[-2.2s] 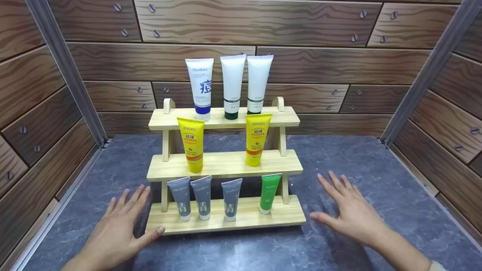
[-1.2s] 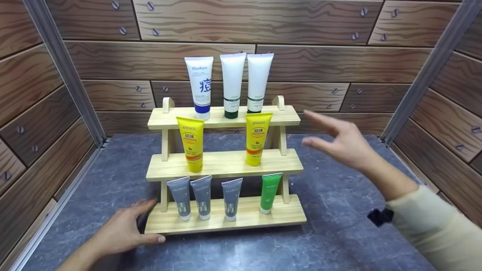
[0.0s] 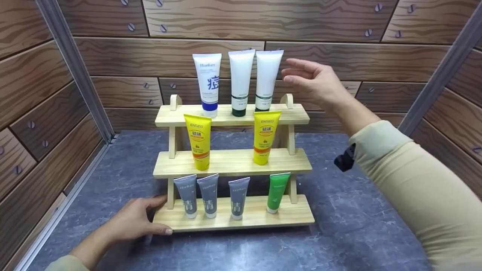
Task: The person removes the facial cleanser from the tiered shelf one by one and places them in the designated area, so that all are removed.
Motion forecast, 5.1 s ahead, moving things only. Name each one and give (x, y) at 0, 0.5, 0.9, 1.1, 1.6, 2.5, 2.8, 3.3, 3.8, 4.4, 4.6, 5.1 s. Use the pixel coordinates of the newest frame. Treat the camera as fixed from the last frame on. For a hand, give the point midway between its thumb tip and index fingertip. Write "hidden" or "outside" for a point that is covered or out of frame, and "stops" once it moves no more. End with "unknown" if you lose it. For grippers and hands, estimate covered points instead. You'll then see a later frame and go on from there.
white tube with dark green cap: (267, 81) (266, 81) (266, 80) (267, 81) (275, 79) (311, 82) (323, 85) (337, 98) (339, 119) (334, 139) (332, 143) (324, 153)
right hand: (291, 76) (274, 76) (272, 78) (273, 78) (281, 76) (316, 74) (328, 78) (342, 91) (344, 110) (339, 129) (336, 134) (332, 141)

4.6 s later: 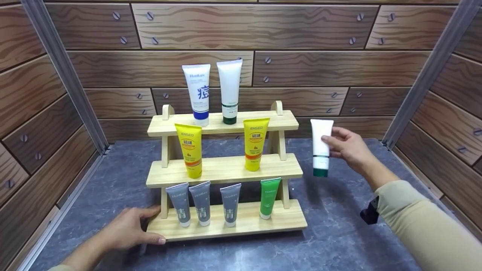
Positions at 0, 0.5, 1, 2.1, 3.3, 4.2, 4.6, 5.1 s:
white tube with dark green cap: (322, 148) (316, 158) (312, 164) (305, 174) (306, 177) stops
right hand: (326, 139) (323, 146) (320, 153) (312, 162) (313, 165) (310, 166) (310, 168) (313, 168)

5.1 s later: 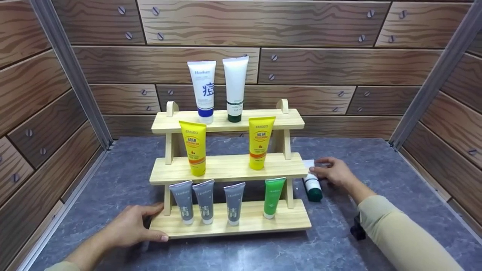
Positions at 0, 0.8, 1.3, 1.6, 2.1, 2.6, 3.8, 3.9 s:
right hand: (318, 167) (332, 150) (333, 126) (324, 106) (286, 86) (261, 73) (242, 78) (242, 78)

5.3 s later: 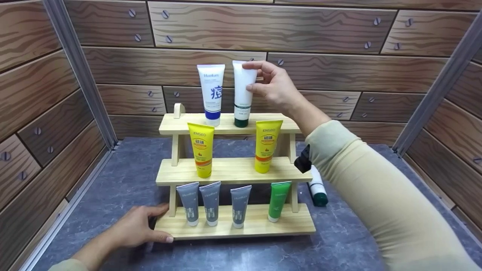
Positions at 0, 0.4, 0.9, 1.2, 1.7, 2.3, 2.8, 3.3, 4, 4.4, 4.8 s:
white tube with dark green cap: (243, 94) (255, 94) (272, 89) (290, 85) (315, 86) (340, 91) (348, 108) (349, 128) (352, 149) (350, 158) (347, 164)
right hand: (252, 84) (265, 83) (283, 78) (301, 75) (327, 75) (349, 79) (357, 95) (356, 115) (358, 135) (355, 144) (350, 150)

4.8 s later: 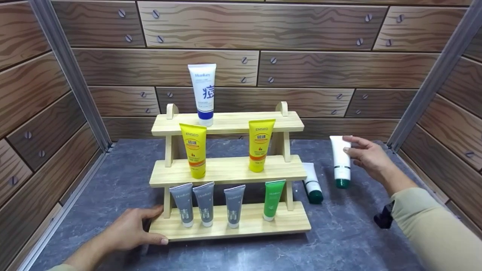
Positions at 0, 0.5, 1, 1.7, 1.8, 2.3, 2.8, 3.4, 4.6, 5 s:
white tube with dark green cap: (342, 161) (337, 168) (333, 173) (332, 177) (332, 178) (330, 180) stops
right hand: (344, 147) (339, 153) (336, 158) (335, 162) (335, 163) (333, 166) (331, 167) (331, 168) (332, 169) (335, 170)

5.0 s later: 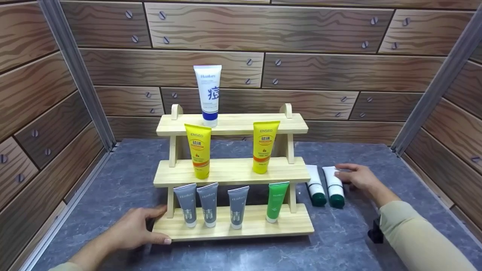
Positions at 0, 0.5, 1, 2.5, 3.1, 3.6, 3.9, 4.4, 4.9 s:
right hand: (338, 172) (338, 173) (344, 169) (303, 99) (258, 81) (234, 81) (225, 81) (215, 86) (214, 87)

